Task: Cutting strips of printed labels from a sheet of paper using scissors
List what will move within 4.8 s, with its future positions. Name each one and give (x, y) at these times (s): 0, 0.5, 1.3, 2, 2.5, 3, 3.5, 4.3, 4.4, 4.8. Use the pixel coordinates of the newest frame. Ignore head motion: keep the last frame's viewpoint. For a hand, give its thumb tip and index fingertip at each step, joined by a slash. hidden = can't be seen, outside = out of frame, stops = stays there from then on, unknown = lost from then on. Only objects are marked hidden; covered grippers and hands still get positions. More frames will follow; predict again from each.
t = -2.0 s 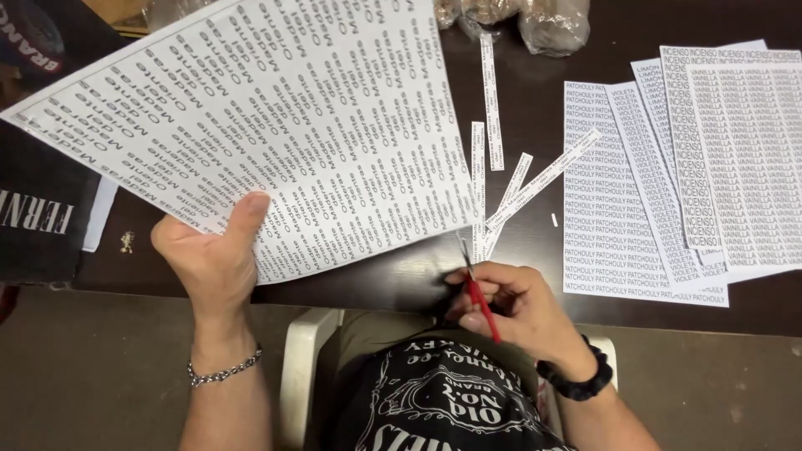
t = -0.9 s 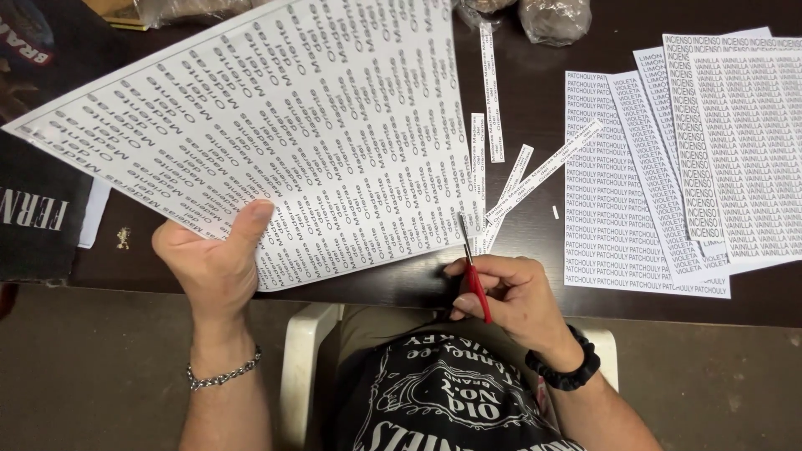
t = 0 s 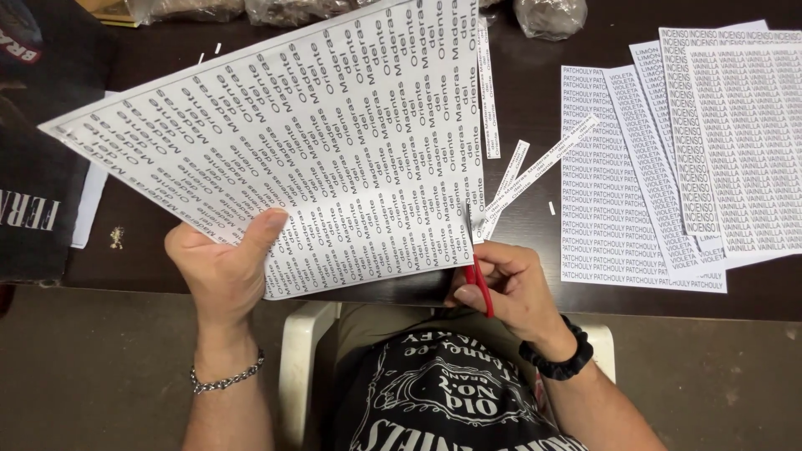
Maderas del Oriente label sheet: (326, 160) (336, 169) (340, 174) (343, 186) (352, 193) (358, 203) (366, 213) (377, 233) (377, 235) (380, 241)
red-handled scissors: (475, 263) (478, 260) (476, 263) (476, 258) (482, 256) (484, 253) (492, 244) (500, 235) stops
left hand: (276, 210)/(268, 201) (285, 216)/(277, 203) (286, 221)/(276, 213) (295, 234)/(281, 220) (297, 245)/(282, 232) (310, 237)/(295, 225) (315, 249)/(303, 235) (330, 253)/(317, 235) (327, 255)/(317, 236) (326, 262)/(316, 245)
right hand: (454, 292)/(446, 262) (450, 285)/(445, 256) (449, 290)/(446, 255) (449, 282)/(444, 251) (449, 275)/(444, 240) (454, 265)/(447, 231) (463, 261)/(454, 224) (475, 256)/(466, 218) (477, 259)/(468, 221) (472, 252)/(465, 215)

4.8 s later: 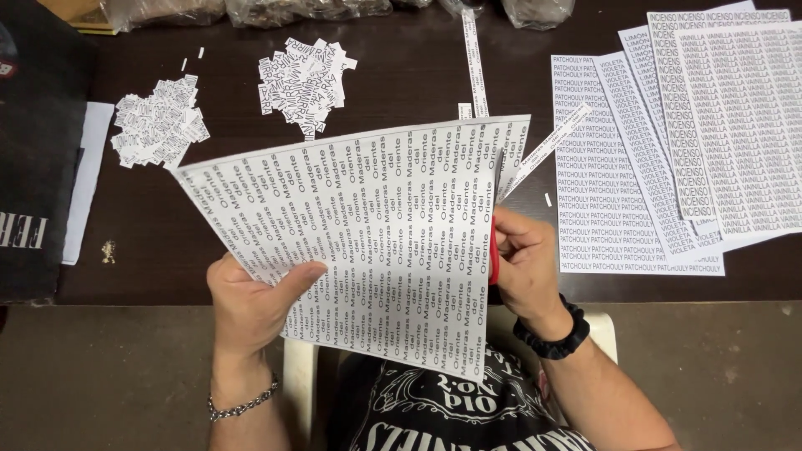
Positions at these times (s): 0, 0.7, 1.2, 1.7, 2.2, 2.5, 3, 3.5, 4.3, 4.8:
Maderas del Oriente label sheet: (373, 243) (374, 248) (357, 228) (238, 137) (274, 145) (267, 146) (270, 148) (266, 149) (280, 158) (305, 164)
red-handled scissors: (494, 225) (497, 211) (491, 182) (452, 281) (448, 265) (445, 266) (444, 266) (443, 265) (445, 264) (453, 262)
left hand: (320, 268)/(309, 250) (323, 269)/(313, 258) (327, 246)/(312, 248) (219, 192)/(205, 183) (251, 208)/(241, 203) (250, 210)/(240, 205) (254, 213)/(241, 206) (252, 213)/(237, 203) (260, 220)/(243, 206) (267, 227)/(250, 210)
right hand: (467, 250)/(459, 212) (475, 239)/(463, 207) (470, 204)/(466, 188) (439, 320)/(420, 283) (430, 302)/(423, 266) (429, 303)/(421, 269) (428, 303)/(419, 270) (427, 302)/(419, 274) (429, 299)/(421, 271) (435, 294)/(427, 268)

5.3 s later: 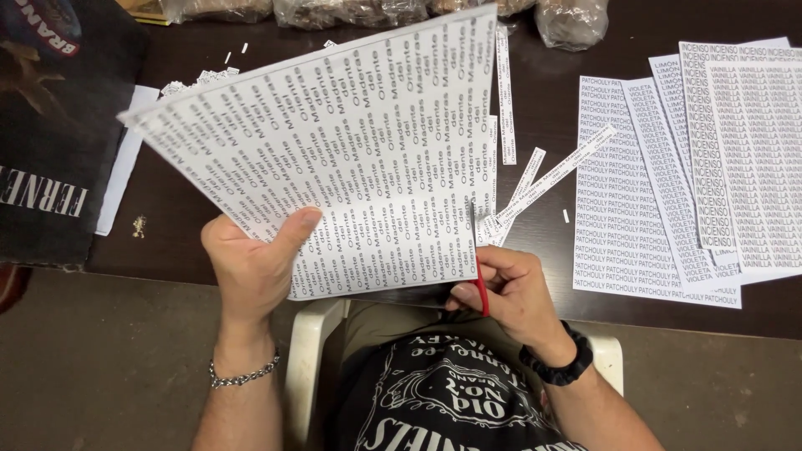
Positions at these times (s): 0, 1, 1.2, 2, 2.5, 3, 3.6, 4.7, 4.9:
Maderas del Oriente label sheet: (353, 163) (365, 178) (366, 182) (374, 190) (379, 203) (383, 211) (387, 220) (386, 236) (389, 241)
red-handled scissors: (479, 263) (482, 262) (483, 261) (487, 258) (491, 256) (492, 249) (496, 242) (499, 229) (506, 218)
left hand: (309, 212)/(299, 199) (321, 220)/(311, 211) (325, 223)/(315, 212) (329, 238)/(320, 230) (337, 242)/(327, 235) (345, 239)/(335, 232) (352, 245)/(341, 236) (351, 253)/(343, 237) (353, 255)/(346, 236)
right hand: (453, 291)/(448, 266) (452, 290)/(451, 260) (451, 288)/(448, 257) (453, 277)/(451, 255) (456, 272)/(453, 251) (462, 268)/(459, 246) (467, 263)/(462, 239) (470, 238)/(464, 206) (477, 237)/(465, 201)

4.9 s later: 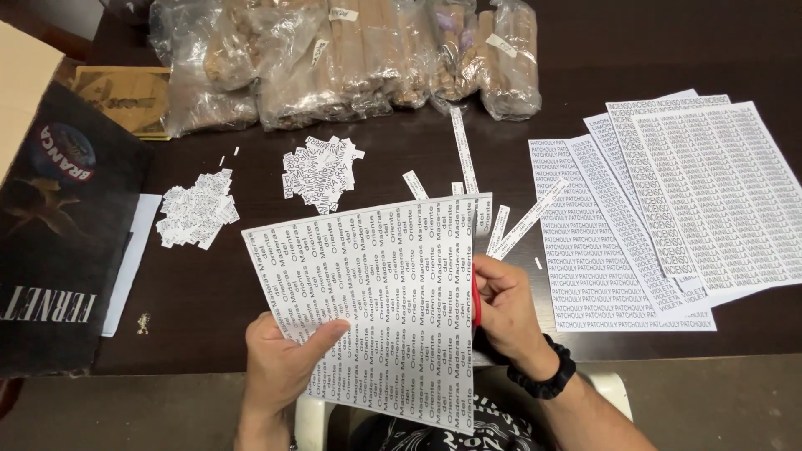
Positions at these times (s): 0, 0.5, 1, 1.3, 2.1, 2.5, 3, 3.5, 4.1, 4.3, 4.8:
Maderas del Oriente label sheet: (376, 308) (378, 309) (294, 225) (286, 199) (301, 210) (301, 211) (314, 215) (333, 220) (349, 229) (347, 228) (358, 241)
red-handled scissors: (475, 276) (476, 266) (477, 288) (444, 329) (448, 321) (449, 319) (450, 315) (457, 312) (460, 309) stops
cut label strip: hidden (483, 221) (494, 258) stops
left hand: (344, 326)/(336, 308) (347, 329)/(340, 318) (279, 272)/(262, 247) (275, 253)/(272, 264) (291, 260)/(249, 321) (295, 262)/(263, 319) (303, 265)/(269, 326) (311, 275)/(300, 269) (319, 283)/(311, 282) (318, 281)/(311, 283) (333, 275)/(325, 278)
right hand: (451, 296)/(438, 264) (454, 287)/(443, 255) (468, 319)/(451, 294) (432, 363)/(418, 331) (435, 350)/(425, 327) (435, 349)/(426, 325) (436, 342)/(426, 320) (438, 342)/(431, 321) (443, 337)/(438, 316) (441, 335)/(437, 318) (438, 333)/(433, 304)

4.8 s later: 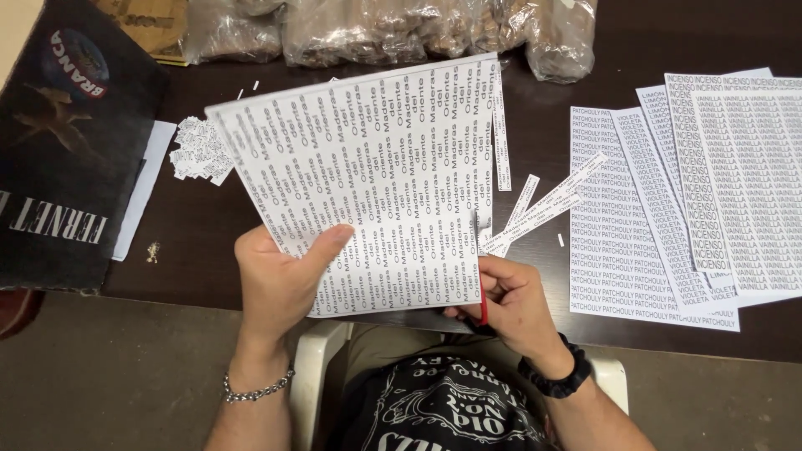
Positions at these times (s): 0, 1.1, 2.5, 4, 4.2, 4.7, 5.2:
Maderas del Oriente label sheet: (380, 192) (391, 215) (393, 234) (398, 267) (396, 260) (396, 258) (379, 245)
red-handled scissors: (481, 273) (488, 272) (488, 260) (499, 250) (497, 250) (496, 233) (502, 251)
cut label strip: hidden hidden hidden hidden hidden (496, 152) (483, 288)
left hand: (350, 224)/(341, 226) (358, 254)/(351, 253) (353, 274)/(347, 271) (369, 292)/(365, 282) (374, 289)/(367, 278) (366, 288)/(359, 286) (362, 263)/(353, 268)
right hand: (451, 298)/(448, 269) (458, 288)/(452, 262) (459, 270)/(454, 248) (477, 273)/(470, 246) (473, 267)/(468, 246) (478, 247)/(473, 230) (485, 278)/(474, 246)

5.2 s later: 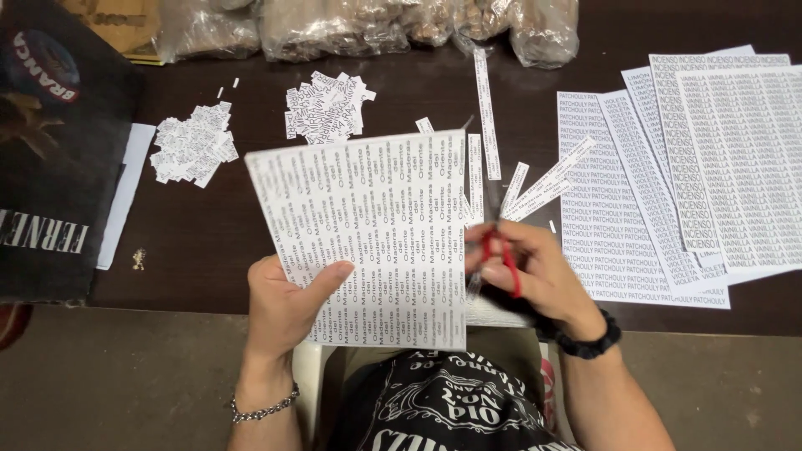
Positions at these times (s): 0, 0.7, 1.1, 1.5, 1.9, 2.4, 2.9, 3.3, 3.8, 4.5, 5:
Maderas del Oriente label sheet: (370, 241) (344, 248) (270, 169) (282, 163) (302, 166) (300, 165) (303, 167) (309, 171) (333, 177) (345, 186) (355, 197)
red-handled scissors: (494, 241) (571, 103) (491, 251) (433, 301) (440, 293) (440, 293) (439, 290) (444, 289) (448, 283) (455, 292) (458, 284)
cut label strip: (476, 278) (540, 174) (524, 206) stops
left hand: (352, 260)/(344, 265) (318, 275)/(315, 247) (261, 222)/(251, 201) (276, 212)/(263, 253) (289, 211)/(287, 221) (286, 218)/(285, 222) (290, 214)/(289, 219) (308, 218)/(297, 214) (319, 226)/(307, 219) (334, 232)/(319, 225) (346, 237)/(330, 232)
right hand: (477, 269)/(465, 236) (516, 133)/(538, 81) (470, 300)/(486, 289) (411, 337)/(407, 312) (420, 333)/(415, 300) (421, 331)/(415, 301) (419, 328)/(414, 302) (415, 319)/(416, 307) (418, 312)/(417, 302) (426, 305)/(428, 296) (423, 303)/(424, 285)

